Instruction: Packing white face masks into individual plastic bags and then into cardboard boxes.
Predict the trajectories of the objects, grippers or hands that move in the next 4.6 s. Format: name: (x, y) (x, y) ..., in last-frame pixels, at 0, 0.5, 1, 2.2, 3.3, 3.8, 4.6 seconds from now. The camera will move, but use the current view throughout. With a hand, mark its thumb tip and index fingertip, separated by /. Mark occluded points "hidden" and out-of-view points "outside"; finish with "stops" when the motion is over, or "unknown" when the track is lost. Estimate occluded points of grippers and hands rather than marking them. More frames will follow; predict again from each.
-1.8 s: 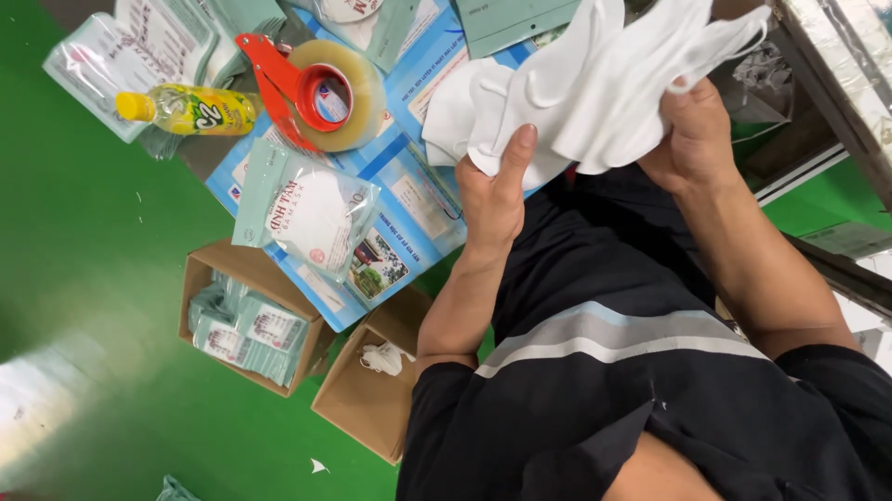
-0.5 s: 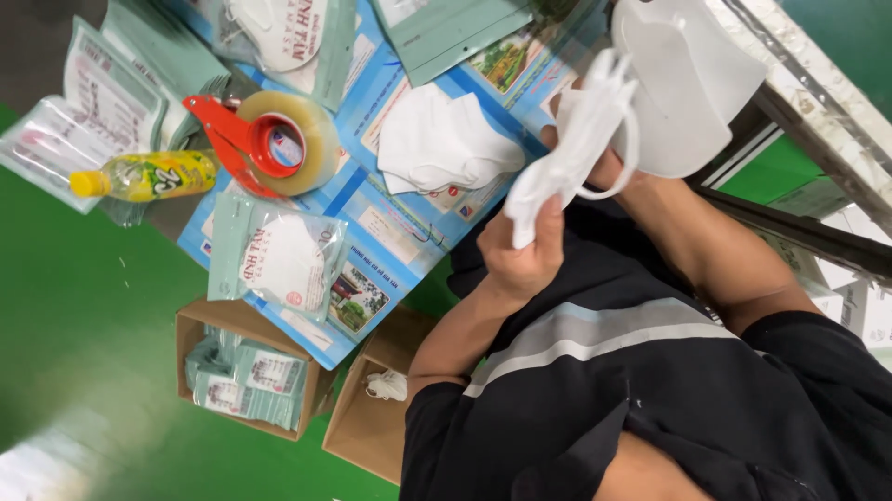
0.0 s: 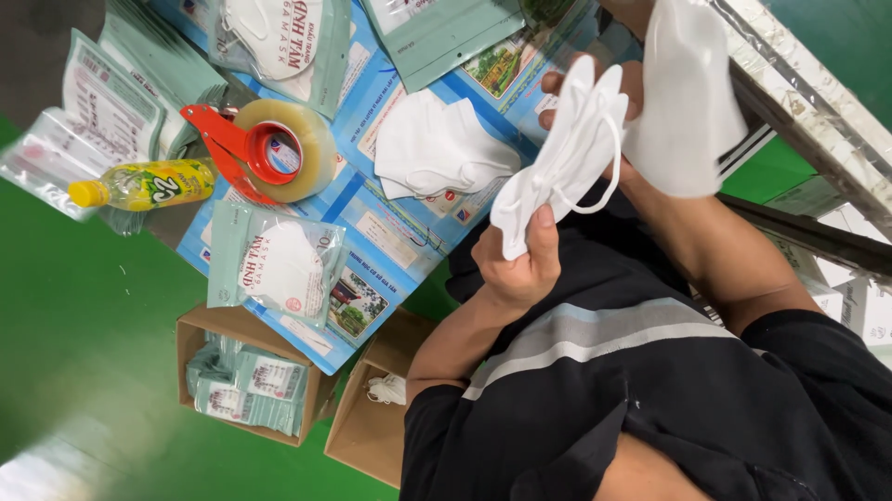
bunch of white face masks: (564, 153) (570, 144) (560, 158) (515, 184) (361, 340) outside hidden
folded white face mask: (686, 95) (693, 116) (687, 155) hidden hidden hidden hidden
left hand: (545, 210)/(531, 184) (563, 208)/(550, 188) (536, 217)/(526, 200) (504, 227)/(508, 214) (375, 361)/(354, 354) outside (444, 342)/(424, 337)
right hand: (637, 68)/(595, 82) (650, 74)/(603, 84) (610, 135)/(587, 118) (544, 193)/(555, 171) (434, 333)/(419, 311) (449, 395)/(432, 387) (850, 84)/(850, 62)

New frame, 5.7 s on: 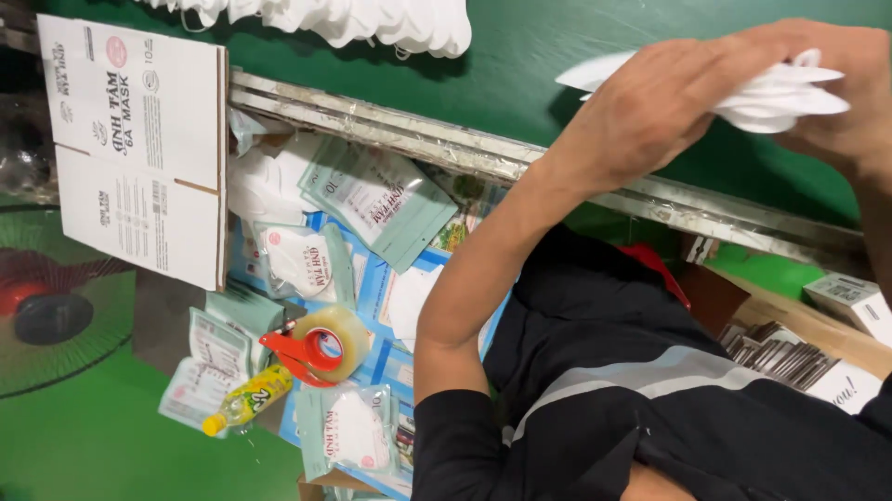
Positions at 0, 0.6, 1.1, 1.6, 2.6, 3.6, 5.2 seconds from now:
stack of white face masks: (746, 90) (664, 56) (674, 50) (498, 209) (425, 285) (447, 376) (427, 257)
left hand: (697, 112)/(740, 50) (650, 103)/(608, 14) (650, 98)/(610, 46) (503, 327)/(420, 306) (458, 381)/(407, 344) (456, 396)/(447, 392) (404, 282)/(411, 258)
right hand: (721, 96)/(724, 41) (665, 108)/(670, 44) (655, 113)/(651, 81) (504, 192)/(470, 190) (472, 232)/(437, 225) (446, 344)/(414, 328) (418, 192)/(423, 189)

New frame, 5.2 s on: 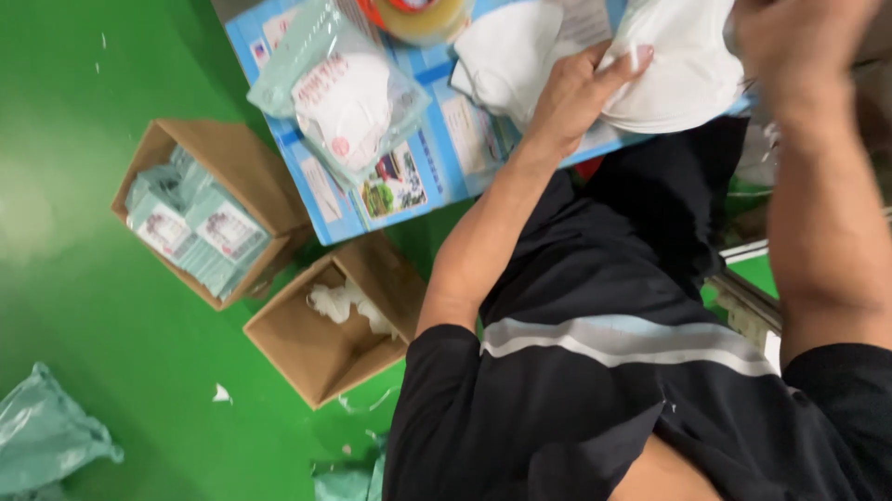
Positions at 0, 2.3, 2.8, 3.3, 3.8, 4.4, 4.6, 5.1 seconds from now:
stack of white face masks: (676, 67) (663, 262) (659, 137) (653, 183) hidden hidden hidden (341, 179)
green printed plastic mask bag: hidden (746, 156) (728, 86) (646, 176) (602, 218) (565, 233) (533, 234) (330, 172)
left hand: (640, 58)/(638, 50) outside (598, 167)/(591, 151) (633, 155)/(630, 130) (622, 219)/(621, 176) (566, 215)/(565, 204) (528, 226)/(526, 212) (368, 184)/(290, 172)
right hand: outside/(759, 3) (683, 229)/(666, 188) (657, 144)/(672, 95) (599, 230)/(595, 201) (660, 191)/(669, 178) (627, 200)/(633, 197) (605, 187)/(611, 192) (392, 170)/(389, 81)

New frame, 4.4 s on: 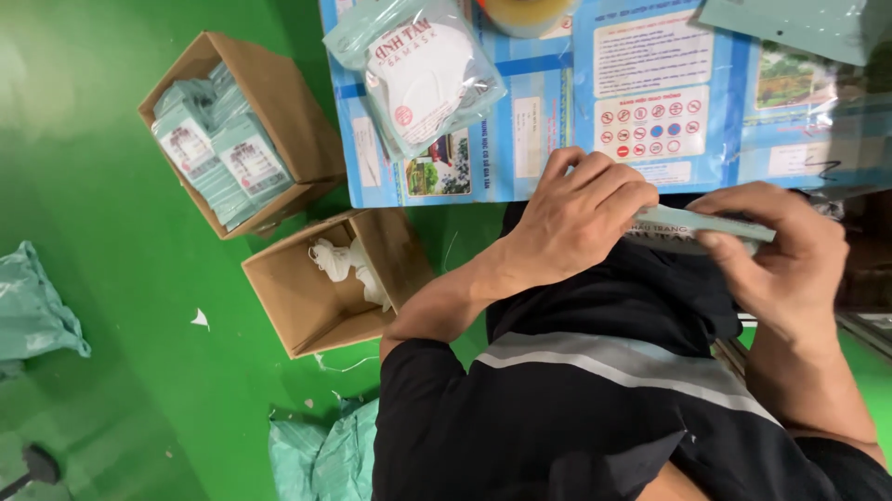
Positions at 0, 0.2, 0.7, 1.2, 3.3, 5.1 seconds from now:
stack of white face masks: hidden hidden (410, 116) (384, 38) (436, 29) (436, 29)
green printed plastic mask bag: (690, 228) (653, 221) (402, 104) (374, 19) (432, 2) (432, 2)
stack of white face masks: hidden hidden hidden hidden outside (667, 102)
left hand: (638, 213)/(645, 201) (591, 215)/(598, 199) (425, 130)/(344, 95) (376, 25)/outside outside (647, 108)/(599, 40)
right hand: (715, 212)/(722, 211) (692, 193)/(694, 200) (461, 119)/(485, 17) (442, 134)/(432, 67) outside unknown

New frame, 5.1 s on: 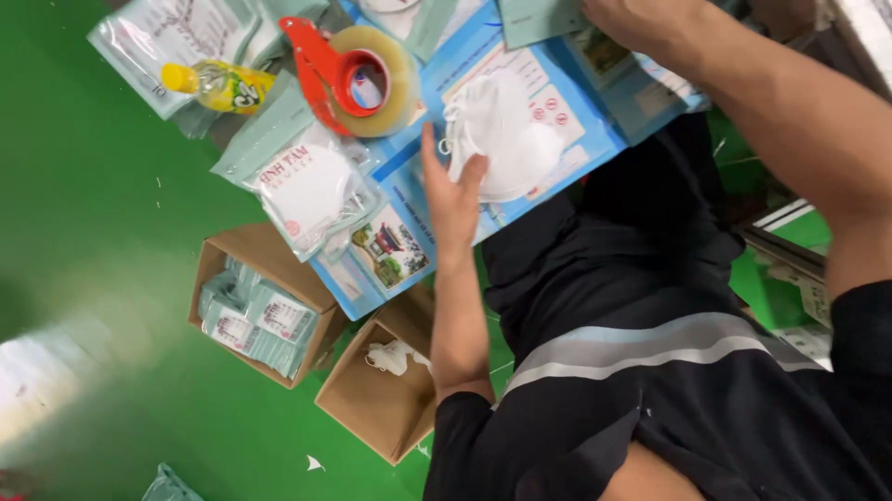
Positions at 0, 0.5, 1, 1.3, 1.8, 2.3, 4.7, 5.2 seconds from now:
stack of white face masks: (502, 136) (590, 45) (578, 81) (594, 81) (620, 63) (654, 104) (285, 181) (285, 181)
green printed plastic mask bag: hidden (549, 14) (551, 36) (593, 30) (637, 15) (646, 105) (282, 162) (282, 162)
left hand: (485, 152)/(428, 121) (544, 65)/(545, 42) (542, 76)/(531, 78) (553, 89)/(544, 76) (573, 105)/(574, 113) (566, 105)/(560, 86) unknown

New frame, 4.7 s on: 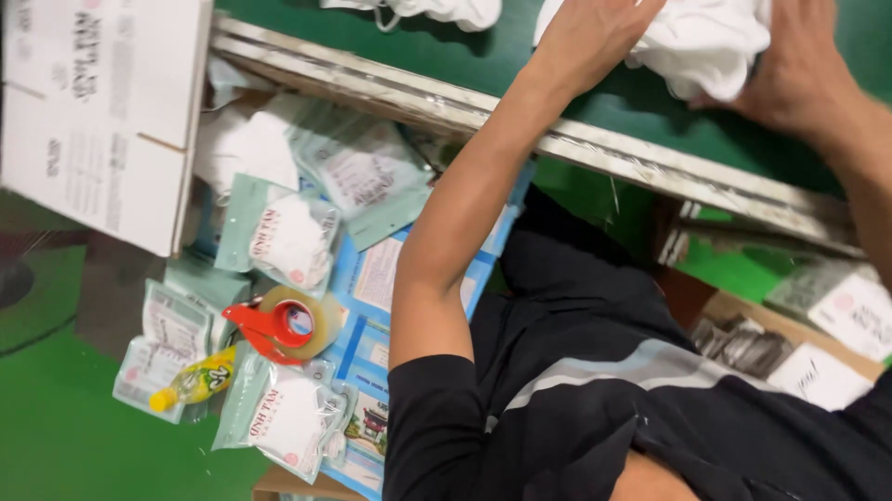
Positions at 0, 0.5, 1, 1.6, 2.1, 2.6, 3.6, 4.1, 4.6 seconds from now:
stack of white face masks: (690, 42) (713, 55) (671, 44) (673, 16) (701, 28) (451, 217) (375, 298) (400, 259) (470, 218)
green printed plastic mask bag: hidden hidden hidden hidden hidden hidden (353, 235) (365, 255) (407, 224)
right hand: (706, 91)/outside (711, 73)/(717, 50) (679, 85)/(698, 17) (715, 20)/(718, 11) (666, 74)/(677, 32) (521, 232)/(495, 130) (383, 229)/(371, 217) unknown

